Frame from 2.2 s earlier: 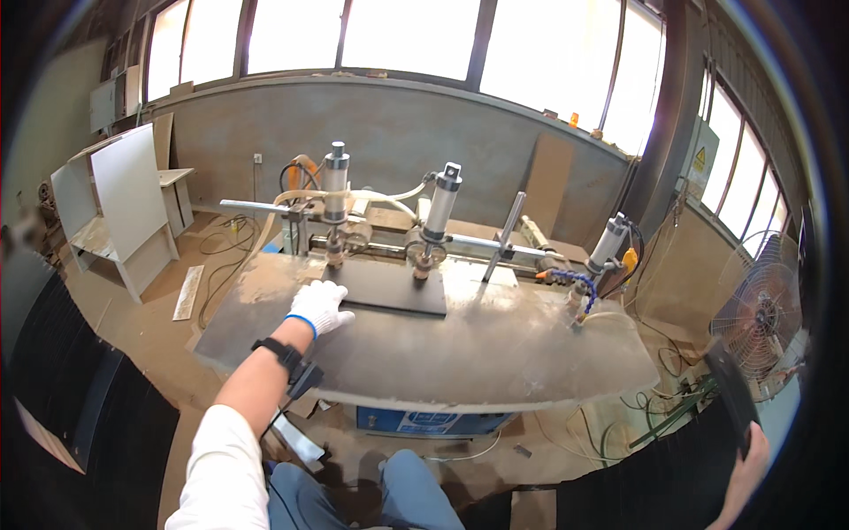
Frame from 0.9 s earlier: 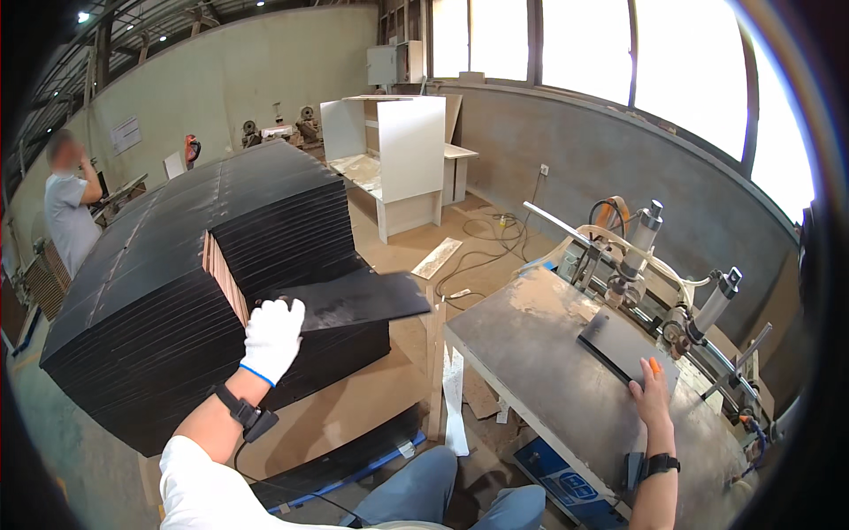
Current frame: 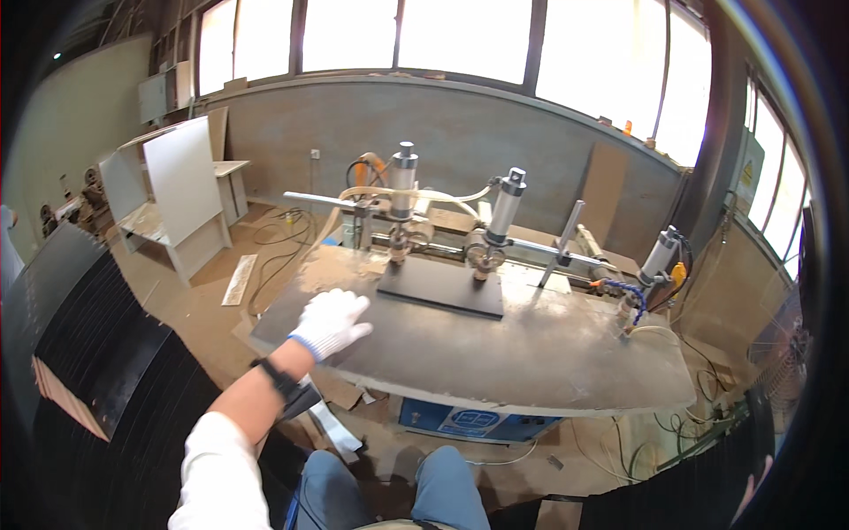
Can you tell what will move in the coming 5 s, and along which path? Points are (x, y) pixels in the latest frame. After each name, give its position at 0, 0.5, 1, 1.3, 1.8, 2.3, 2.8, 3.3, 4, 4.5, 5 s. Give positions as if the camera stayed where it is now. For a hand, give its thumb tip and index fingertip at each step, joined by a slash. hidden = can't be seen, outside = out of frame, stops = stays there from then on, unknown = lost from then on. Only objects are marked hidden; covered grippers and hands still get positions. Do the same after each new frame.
black rectangular panel: (442, 286) (443, 292) (294, 373) (157, 360) (129, 358) (132, 354) (132, 354) (132, 354) hidden hidden hidden
black rectangular panel: hidden (547, 318) (449, 289) (439, 288) (442, 289) (442, 289) (426, 309) (235, 364) (128, 354) stops
black rectangular panel: hidden hidden hidden hidden hidden hidden (501, 311) (438, 288) (443, 288) (443, 288) (437, 308)
black rectangular panel: hidden hidden hidden hidden hidden hidden hidden hidden hidden (749, 417) (506, 301)
left hand: (367, 330)/(357, 311) (419, 313)/(400, 291) (228, 397)/(232, 375) (132, 412)/(119, 386) (133, 409)/(114, 409) (392, 317)/(385, 299) (412, 342)/(394, 316) (176, 401)/(176, 378) (132, 392)/(110, 387) (414, 313)/(404, 295) (426, 341)/(409, 316)

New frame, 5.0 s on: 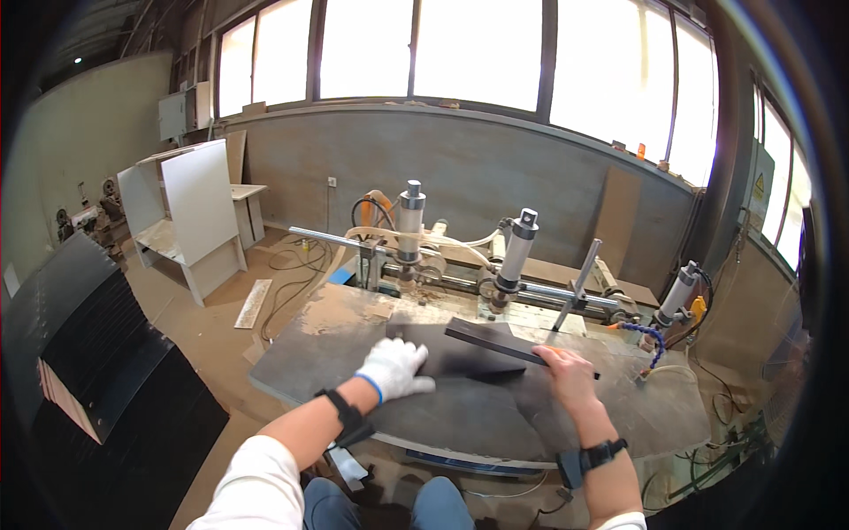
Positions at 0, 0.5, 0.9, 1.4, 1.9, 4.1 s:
black rectangular panel: (444, 352) (260, 393) (162, 374) (127, 380) (137, 375) hidden
black rectangular panel: (515, 347) (448, 328) stops
black rectangular panel: hidden hidden hidden hidden (742, 438) (453, 332)
left hand: (431, 385)/(415, 360) (208, 425)/(212, 401) (135, 434)/(126, 403) (123, 423)/(106, 415) (417, 353)/(409, 333) (389, 364)/(384, 344)
right hand: (549, 365)/(538, 351) (465, 358)/(462, 337) (461, 365)/(460, 337) unknown

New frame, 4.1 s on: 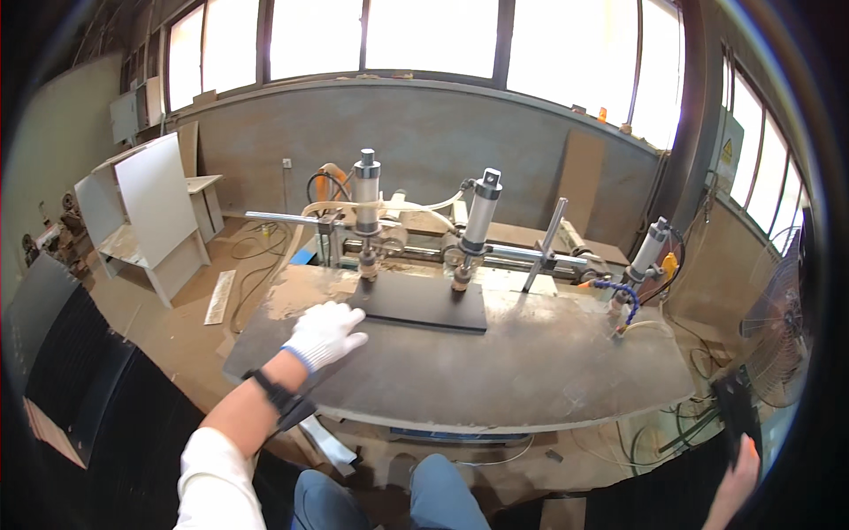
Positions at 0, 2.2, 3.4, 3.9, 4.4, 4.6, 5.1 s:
black rectangular panel: (736, 415) (424, 304) (120, 374) (89, 383) stops
black rectangular panel: hidden (736, 433) (415, 299) (422, 303) (422, 303) (422, 303) (349, 394)
black rectangular panel: hidden hidden hidden hidden (734, 442) (659, 377) (458, 312)
left hand: (360, 343)/(352, 322) (376, 331)/(367, 312) (107, 438)/(92, 415) (99, 436)/(81, 430) (361, 335)/(352, 315) (392, 320)/(373, 302) (298, 426)/(287, 387)
right hand: (732, 455)/(741, 428) (729, 478)/(744, 445) (430, 325)/(427, 303) (595, 361)/(617, 321) (713, 474)/(739, 452) (682, 415)/(684, 391) (470, 336)/(464, 318)

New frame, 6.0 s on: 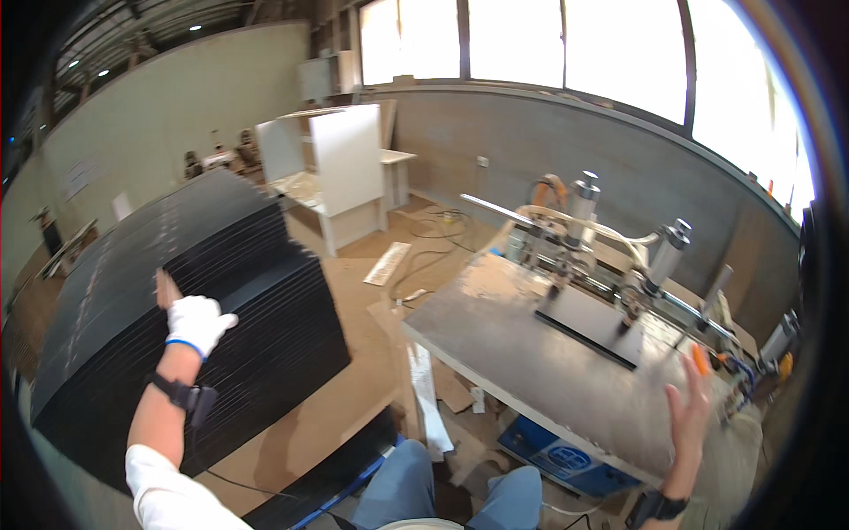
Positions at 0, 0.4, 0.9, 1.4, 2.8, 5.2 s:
black rectangular panel: (592, 323) (592, 323) (592, 323) (488, 379) (263, 277) hidden
black rectangular panel: hidden hidden (717, 393) (610, 326) (255, 268) (255, 268)
left hand: (234, 321)/(210, 321) (466, 343)/(469, 319) (566, 337)/(553, 316) (409, 383)/(424, 362) (537, 331)/(535, 310) (525, 328)/(525, 309)

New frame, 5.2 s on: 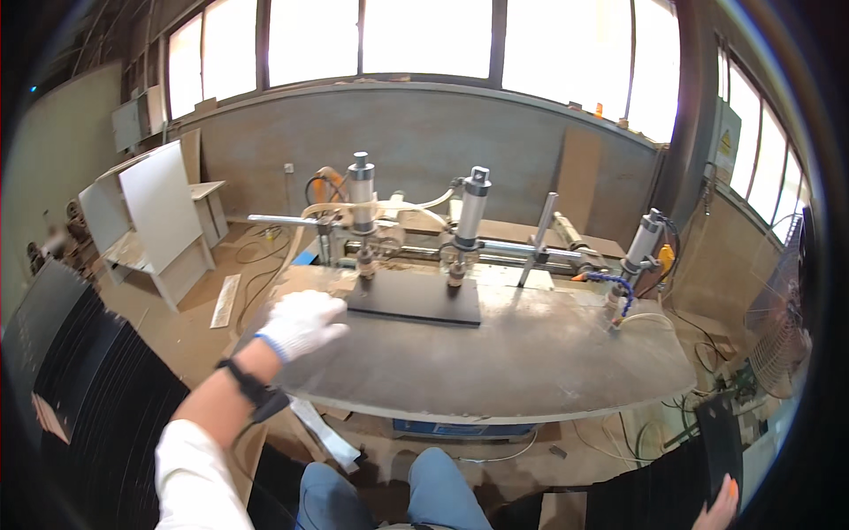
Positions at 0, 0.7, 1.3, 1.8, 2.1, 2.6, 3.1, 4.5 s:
black rectangular panel: (414, 297) (380, 347) (123, 351) (82, 361) (77, 361) (77, 361) (77, 361) hidden
black rectangular panel: (720, 444) (452, 307) (410, 295) (416, 298) (416, 298) (416, 298) (345, 388) (73, 362)
black rectangular panel: hidden hidden hidden hidden hidden (628, 392) (453, 306) (414, 297)
left hand: (338, 331)/(333, 312) (347, 407)/(336, 363) (101, 422)/(90, 396) (89, 412)/(72, 421) (192, 371)/(171, 356) (389, 317)/(371, 299) (295, 415)/(297, 382) (350, 338)/(339, 317)
right hand: (706, 490)/(726, 464) (484, 322)/(472, 309) (430, 322)/(426, 300) (593, 357)/(602, 321) unknown

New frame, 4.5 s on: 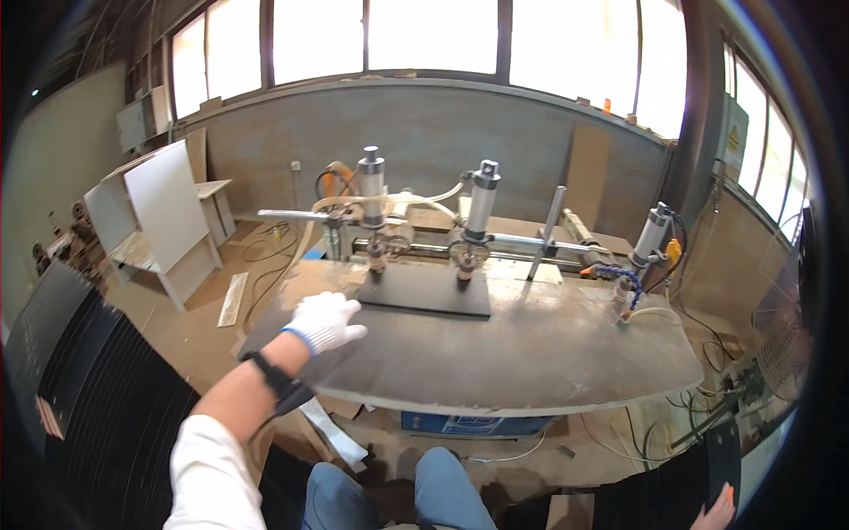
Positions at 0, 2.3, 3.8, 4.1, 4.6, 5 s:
black rectangular panel: (720, 461) (423, 290) (83, 344) (72, 355) (71, 343) (71, 343)
left hand: (361, 332)/(350, 310) (347, 333)/(338, 312) (85, 403)/(61, 380) (81, 401)/(58, 395) (344, 314)/(334, 295) (402, 320)/(383, 297)

